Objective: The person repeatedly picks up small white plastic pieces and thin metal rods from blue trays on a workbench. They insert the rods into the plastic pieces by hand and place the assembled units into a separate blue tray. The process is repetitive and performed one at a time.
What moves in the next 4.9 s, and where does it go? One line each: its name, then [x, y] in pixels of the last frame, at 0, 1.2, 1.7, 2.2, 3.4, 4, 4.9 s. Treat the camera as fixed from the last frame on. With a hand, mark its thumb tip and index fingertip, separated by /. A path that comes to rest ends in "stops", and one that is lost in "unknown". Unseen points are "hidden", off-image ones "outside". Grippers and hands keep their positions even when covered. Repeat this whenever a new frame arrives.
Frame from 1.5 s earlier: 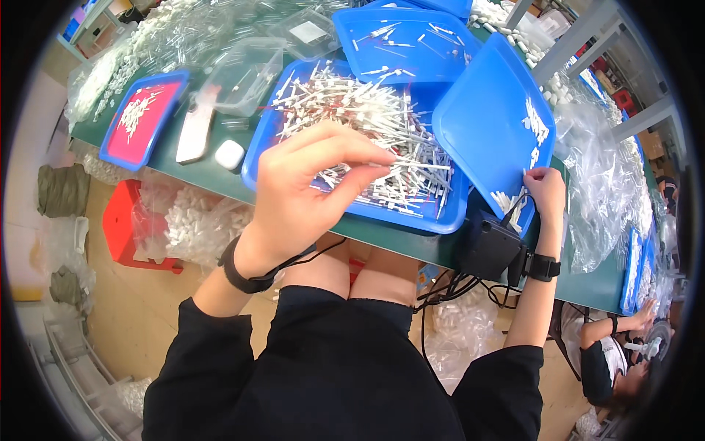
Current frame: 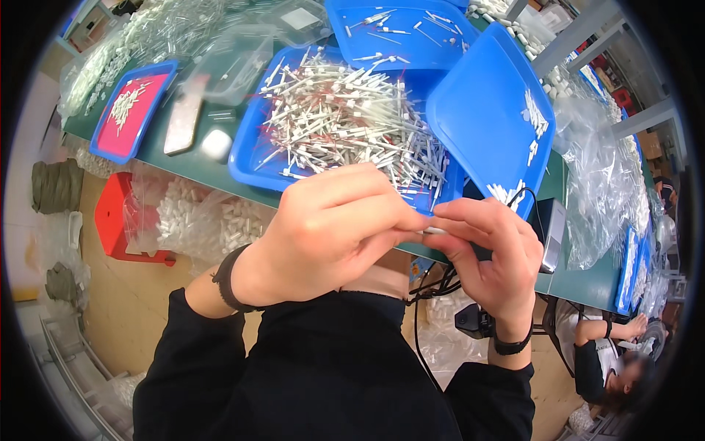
thin metal rod with white collar: hidden hidden [325, 137] [413, 210] [414, 225] hidden hidden
small white plastic tube: hidden hidden [543, 153] [459, 218] [426, 226] hidden hidden
left hand: [396, 223]/[413, 215] [220, 61]/[221, 57] [320, 144]/[335, 123] [389, 210]/[419, 196] [393, 218]/[414, 211] [243, 56]/[238, 59] [244, 29]/[258, 25]
right hand: [432, 234]/[447, 209] [527, 157]/[532, 153] [547, 163]/[545, 155] [484, 224]/[478, 206] [424, 232]/[438, 184] [536, 168]/[541, 169] [525, 175]/[523, 162]

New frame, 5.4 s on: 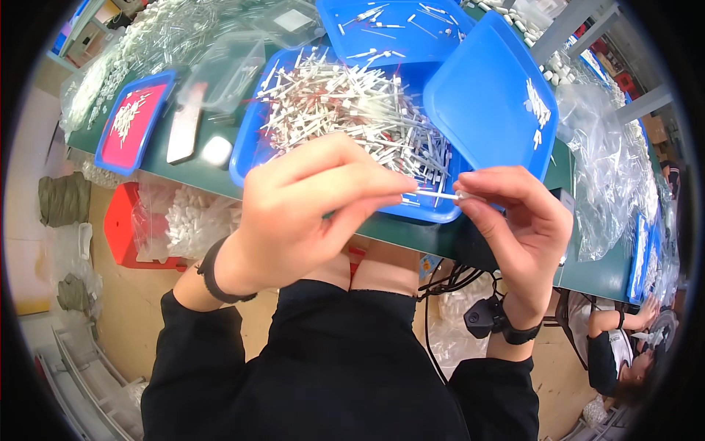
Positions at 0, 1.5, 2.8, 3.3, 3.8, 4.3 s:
thin metal rod with white collar: [411, 191] [411, 221] hidden hidden hidden hidden
small white plastic tube: [443, 195] [425, 220] hidden hidden hidden hidden
thin metal rod with white collar: hidden hidden hidden hidden [242, 58] [229, 36]
left hand: [379, 193]/[405, 177] [385, 212]/[405, 205] [240, 56]/[234, 59] [252, 74]/[248, 74] [241, 62]/[238, 62] [227, 36]/[233, 27]
right hand: [470, 206]/[471, 179] [435, 224]/[435, 210] [534, 171]/[544, 172] [533, 186]/[534, 180] [524, 182]/[528, 180] [520, 173]/[524, 170]

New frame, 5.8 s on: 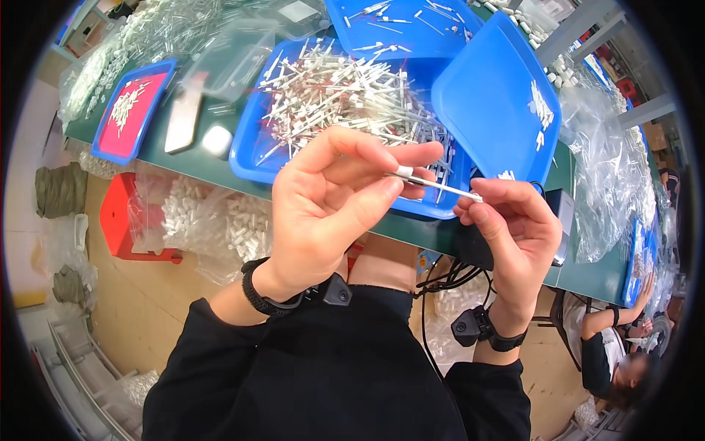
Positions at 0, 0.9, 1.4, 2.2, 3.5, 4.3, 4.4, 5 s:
thin metal rod with white collar: [404, 173] [420, 204] [336, 85] hidden hidden hidden hidden hidden
small white plastic tube: [454, 191] [431, 206] hidden hidden hidden hidden hidden hidden
thin metal rod with white collar: hidden hidden hidden hidden [397, 150] [407, 199] [421, 207] [413, 207]
small white plastic tube: hidden hidden hidden hidden [467, 191] [432, 210] [433, 208] [423, 208]
left hand: [392, 184]/[387, 160] [391, 192]/[407, 192] [324, 90]/[334, 75] [260, 61]/[254, 65] [372, 130]/[365, 126] [408, 209]/[397, 191] [409, 207]/[412, 186] [389, 201]/[408, 197]
right hand: [475, 207]/[475, 185] [442, 209]/[444, 200] [553, 151]/[556, 136] [529, 199]/[526, 190] [468, 199]/[464, 178] [452, 221]/[440, 206] [443, 210]/[441, 195] [420, 215]/[428, 172]

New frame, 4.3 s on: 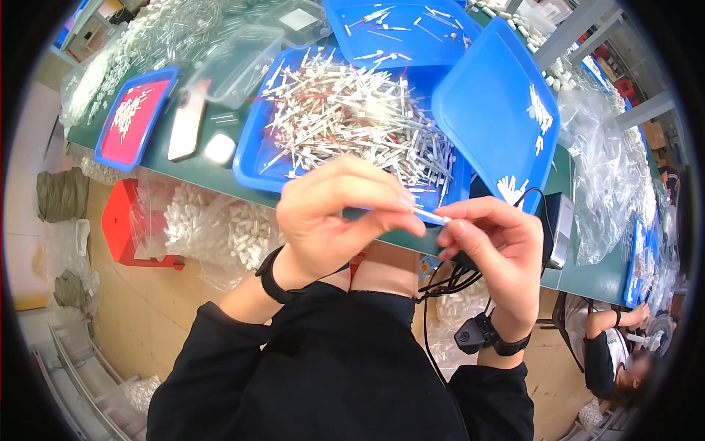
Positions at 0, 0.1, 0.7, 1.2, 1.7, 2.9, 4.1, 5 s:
thin metal rod with white collar: [410, 207] [423, 215] [415, 214] hidden hidden hidden hidden hidden
left hand: [411, 217]/[400, 200] [412, 214]/[414, 194] [392, 208]/[411, 204] [245, 26]/[246, 22] [260, 72]/[255, 68] [238, 49]/[234, 43] [350, 156]/[359, 143] [384, 162]/[385, 156]
right hand: [453, 228]/[442, 212] [444, 217]/[442, 202] [422, 222]/[429, 180] [547, 180]/[552, 178] [527, 197]/[532, 188] [520, 198]/[522, 186] [524, 190]/[529, 184] [532, 162]/[533, 154]

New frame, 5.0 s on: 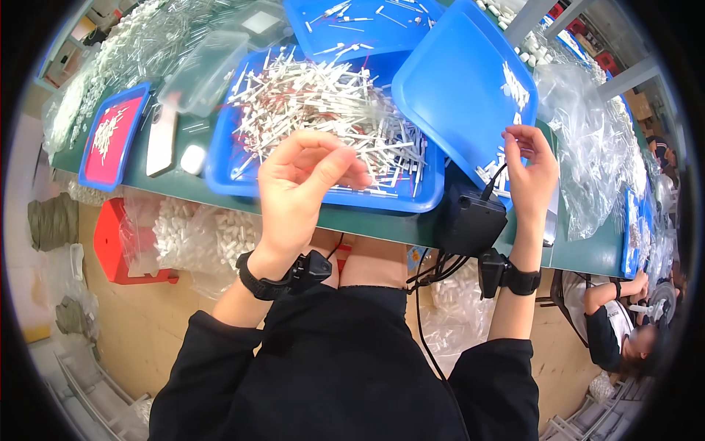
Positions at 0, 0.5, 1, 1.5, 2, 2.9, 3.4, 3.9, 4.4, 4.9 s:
thin metal rod with white collar: [325, 153] [326, 155] [327, 163] [338, 165] [382, 200] hidden hidden hidden hidden hidden
small white plastic tube: hidden hidden hidden [403, 179] [398, 201] hidden hidden hidden hidden hidden
metal rod with white collar and red wire: hidden hidden hidden hidden hidden hidden [212, 60] [249, 70] [348, 173] [346, 191]
small white plastic tube: hidden hidden hidden hidden hidden hidden hidden [511, 157] [426, 195] [422, 204]
left hand: [344, 155]/[345, 148] [313, 163]/[324, 144] [316, 170]/[324, 154] [330, 173]/[335, 154] [366, 206]/[374, 193] [223, 82]/[213, 83] [216, 67]/[210, 64] [273, 91]/[265, 65] [383, 190]/[349, 167] [379, 204]/[346, 182]
right hand: [508, 139]/[508, 131] [402, 177]/[396, 178] [404, 156]/[404, 151] [417, 190]/[403, 173] [407, 206]/[406, 191] [515, 168]/[522, 162] [510, 161]/[514, 152] [514, 165]/[509, 138] [443, 216]/[437, 192] [443, 217]/[435, 196]

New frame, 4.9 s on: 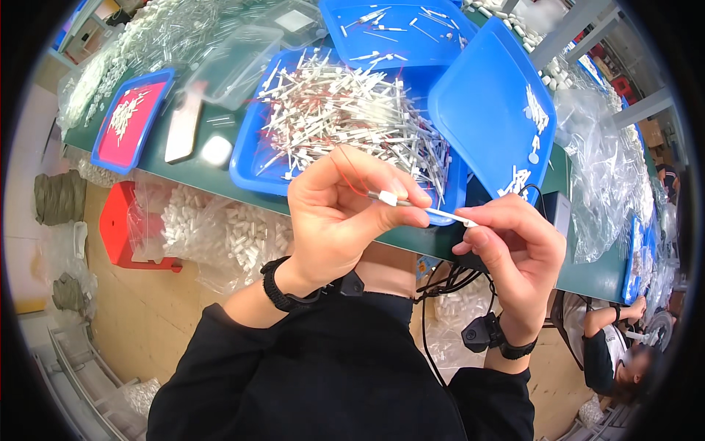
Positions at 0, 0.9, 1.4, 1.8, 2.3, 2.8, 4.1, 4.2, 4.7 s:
metal rod with white collar and red wire: [388, 198] [423, 221] hidden hidden hidden hidden hidden hidden hidden
metal rod with white collar and red wire: hidden hidden hidden hidden hidden [223, 11] [392, 195] [392, 195] [413, 197]
small white plastic tube: hidden hidden hidden hidden hidden [575, 181] [456, 212] [457, 213] [446, 205]
left hand: [417, 214]/[390, 189] [413, 217]/[427, 206] [324, 85]/[326, 47] [258, 73]/[247, 70] [255, 70]/[244, 73] [238, 18]/[243, 10] [429, 207]/[409, 190] [428, 209]/[408, 191] [424, 215]/[426, 193]
right hand: [470, 231]/[466, 211] [439, 229]/[451, 213] [562, 142]/[550, 125] [520, 189]/[526, 181] [544, 171]/[544, 168] [579, 184]/[579, 170] [464, 225]/[460, 205] [465, 225]/[460, 206] [458, 212]/[458, 203]

